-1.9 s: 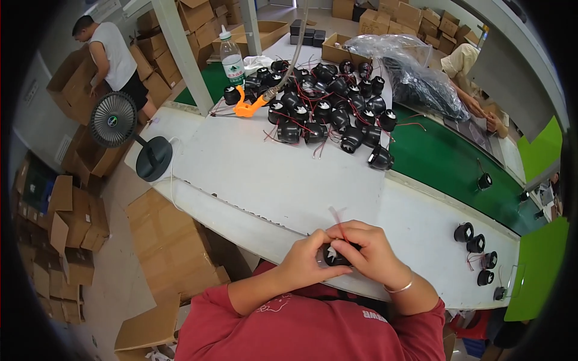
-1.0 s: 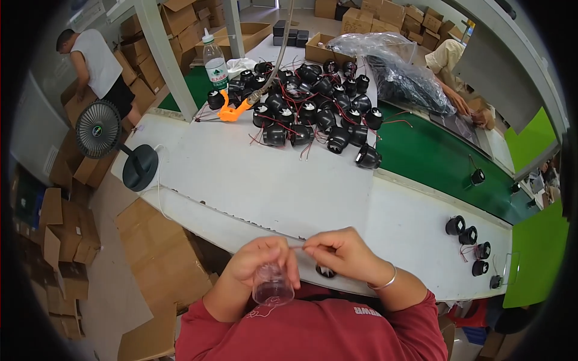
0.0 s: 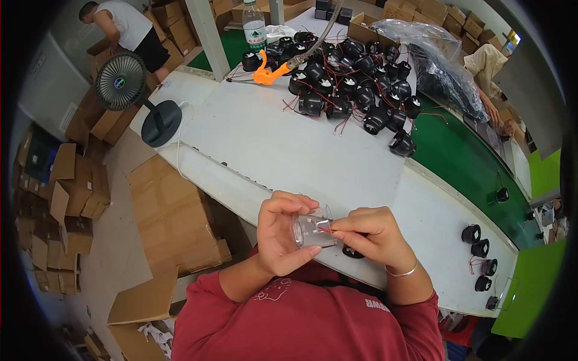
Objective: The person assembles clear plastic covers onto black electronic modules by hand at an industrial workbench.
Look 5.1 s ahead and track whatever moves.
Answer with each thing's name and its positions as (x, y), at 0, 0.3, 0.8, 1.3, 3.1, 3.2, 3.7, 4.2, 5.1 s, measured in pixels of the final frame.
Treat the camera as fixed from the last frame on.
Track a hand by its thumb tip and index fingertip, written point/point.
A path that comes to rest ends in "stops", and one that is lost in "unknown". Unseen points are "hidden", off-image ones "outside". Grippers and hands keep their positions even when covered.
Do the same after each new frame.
black module with red wires: (353, 249) (351, 240) (347, 254) (340, 230) (357, 229) (353, 232) (385, 232) (464, 166) (464, 179)
clear plastic cover: (312, 230) (317, 231) (328, 238) (306, 228) (349, 231) (347, 232) (381, 229) (461, 164) (462, 176)
black module with red wires: (402, 143) (402, 143) (402, 143) (402, 143) (402, 143) (402, 143) (402, 143) (402, 143) (376, 161)
left hand: (318, 249)/(298, 207) (322, 251)/(302, 209) (321, 229)/(339, 212) (264, 211)/(291, 214) (367, 253)/(354, 206) (352, 246)/(345, 208) (366, 246)/(365, 205) (434, 303)/(460, 296) (274, 200)/(277, 192)
right hand: (336, 233)/(332, 229) (336, 229)/(332, 224) (329, 233)/(326, 228) (334, 251)/(318, 209) (360, 209)/(358, 172) (345, 209)/(342, 180) (364, 232)/(363, 204) (465, 155)/(478, 172) (398, 148)/(369, 157)

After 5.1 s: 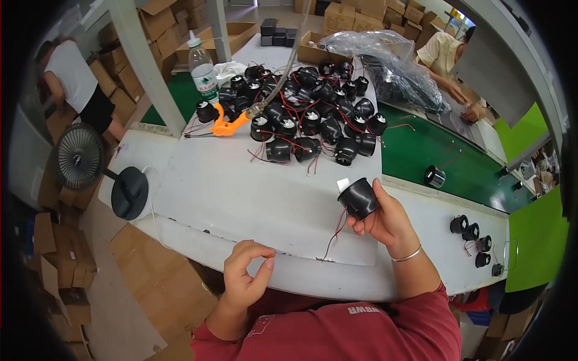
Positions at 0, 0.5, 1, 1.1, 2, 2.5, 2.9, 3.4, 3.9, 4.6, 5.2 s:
black module with red wires: (359, 199) (362, 168) stops
left hand: (269, 260)/(269, 253) (243, 269)/(241, 264) (192, 266)/(200, 268) (181, 265)/(190, 266) (213, 277)/(202, 273) (217, 280)/(205, 277) (214, 279)/(202, 276) (251, 259)/(242, 254) (271, 267)/(265, 261) (279, 277)/(277, 267) (215, 222)/(214, 207)
right hand: (376, 178)/(350, 193) (375, 148)/(387, 144) (390, 176)/(399, 165) (396, 187)/(406, 175) (387, 274)/(390, 259) (385, 279)/(395, 265) (381, 284)/(389, 267) (363, 290)/(382, 270) (363, 296)/(380, 275) (368, 255)/(374, 241) (227, 145)/(212, 124)

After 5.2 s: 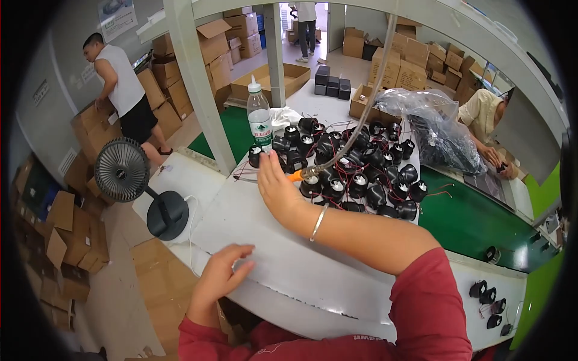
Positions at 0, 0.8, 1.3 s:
left hand: (252, 266)/(252, 252) (314, 168)/(312, 166) (295, 159)/(296, 155)
right hand: (273, 196)/(261, 173) (347, 273)/(350, 250) (352, 278)/(358, 257)

